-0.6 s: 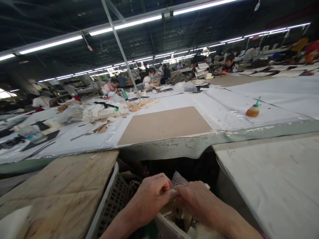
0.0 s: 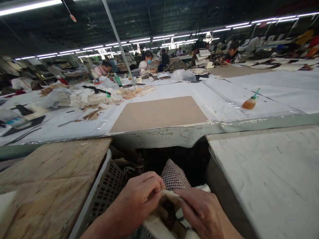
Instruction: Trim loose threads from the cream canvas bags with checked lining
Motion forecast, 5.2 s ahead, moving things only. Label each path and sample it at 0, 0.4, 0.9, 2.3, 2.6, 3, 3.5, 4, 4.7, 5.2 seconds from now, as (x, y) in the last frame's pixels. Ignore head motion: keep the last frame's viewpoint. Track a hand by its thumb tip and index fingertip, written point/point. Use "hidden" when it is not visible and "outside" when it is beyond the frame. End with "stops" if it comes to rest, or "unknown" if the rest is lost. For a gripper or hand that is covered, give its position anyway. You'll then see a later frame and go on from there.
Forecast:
cream canvas bag with checked lining: (172, 209) (170, 202) (161, 199) (165, 190) (164, 189) (164, 191) (163, 195) (164, 194) (168, 194) (164, 196)
left hand: (160, 191)/(157, 202) (161, 183)/(158, 193) (156, 190)/(153, 191) (150, 173)/(153, 177) (151, 170)/(158, 171) (151, 170)/(159, 170) (149, 173)/(155, 180) (154, 173)/(155, 178) (158, 168)/(155, 176) (156, 170)/(155, 177)
right hand: (180, 202)/(174, 207) (182, 191)/(178, 200) (168, 182)/(162, 185) (180, 186)/(174, 188) (178, 191)/(173, 189) (179, 192)/(172, 188) (181, 194)/(172, 191) (179, 182)/(173, 185) (178, 179)/(175, 187) (174, 178)/(172, 180)

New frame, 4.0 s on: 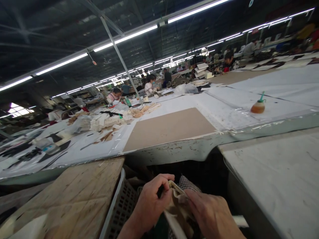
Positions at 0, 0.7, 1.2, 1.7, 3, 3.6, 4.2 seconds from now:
cream canvas bag with checked lining: (178, 212) (182, 213) (178, 214) (178, 212) (189, 214) (180, 213) (183, 213)
left hand: (166, 190)/(168, 195) (169, 185)/(167, 193) (168, 186)/(168, 194) (170, 187)/(171, 193) (176, 188)/(173, 187) (177, 199)/(175, 201) (179, 199)/(180, 202)
right hand: (192, 199)/(187, 203) (191, 196)/(189, 205) (187, 194)/(185, 197) (187, 190)/(185, 196) (188, 189)/(188, 197) (182, 193)/(175, 191) (188, 202)/(181, 201)

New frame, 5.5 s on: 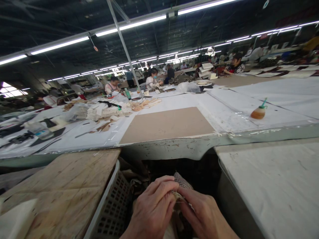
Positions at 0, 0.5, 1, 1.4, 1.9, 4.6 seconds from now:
left hand: (172, 198)/(180, 201) (172, 200)/(174, 208) (174, 197)/(172, 209) (176, 194)/(168, 201) (173, 201)/(172, 203) outside/(169, 202)
right hand: (182, 202)/(171, 192) (181, 202)/(170, 194) (181, 203)/(172, 199) (178, 203)/(175, 209) (178, 195)/(176, 206) unknown

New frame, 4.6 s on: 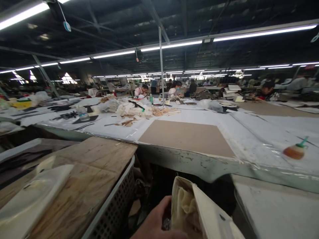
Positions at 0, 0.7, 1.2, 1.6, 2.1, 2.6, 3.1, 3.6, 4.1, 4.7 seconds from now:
cream canvas bag with checked lining: (194, 214) (181, 208) (181, 217) (182, 212) (187, 216) (188, 216) (190, 206) (191, 203) (192, 204) (204, 213)
left hand: outside/(187, 204) (172, 204)/(182, 195) (174, 203)/(180, 192) (178, 200)/(188, 197) (186, 205)/(188, 201) (189, 199)/(189, 201) (186, 184)/(187, 190) (188, 183)/(188, 189) (189, 183)/(189, 189) (191, 184)/(187, 191)

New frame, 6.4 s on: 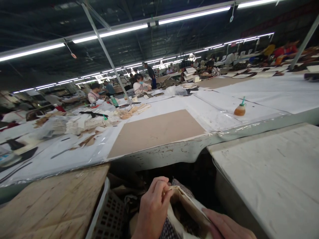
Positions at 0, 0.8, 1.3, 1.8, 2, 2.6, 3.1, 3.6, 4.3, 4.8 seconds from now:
cream canvas bag with checked lining: (183, 214) (189, 214) (193, 228) (195, 228) (194, 222) (189, 218) (184, 213) (176, 216) stops
left hand: (167, 190)/(167, 196) (177, 188)/(184, 190) (186, 189)/(185, 195) (185, 185)/(188, 191) (185, 185)/(186, 191) (186, 189)/(185, 198) (172, 197)/(173, 189) (170, 194)/(169, 198) (168, 194)/(172, 202) (168, 195)/(171, 203)

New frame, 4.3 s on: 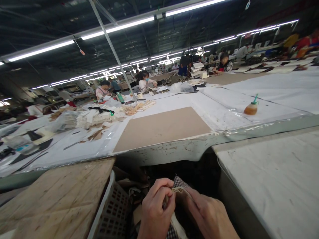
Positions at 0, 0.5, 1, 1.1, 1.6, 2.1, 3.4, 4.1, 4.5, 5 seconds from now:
cream canvas bag with checked lining: (179, 214) (179, 215) (180, 216) (180, 216) (182, 216) (182, 211) (188, 214) (173, 216) (193, 220) (203, 217)
left hand: (169, 191)/(174, 200) (170, 192)/(172, 201) (172, 195)/(175, 203) (172, 194)/(176, 204) (172, 194)/(176, 203) (172, 189)/(173, 199) (177, 190)/(179, 194) (161, 199)/(170, 178) (180, 208)/(189, 205) (192, 202)/(200, 201)

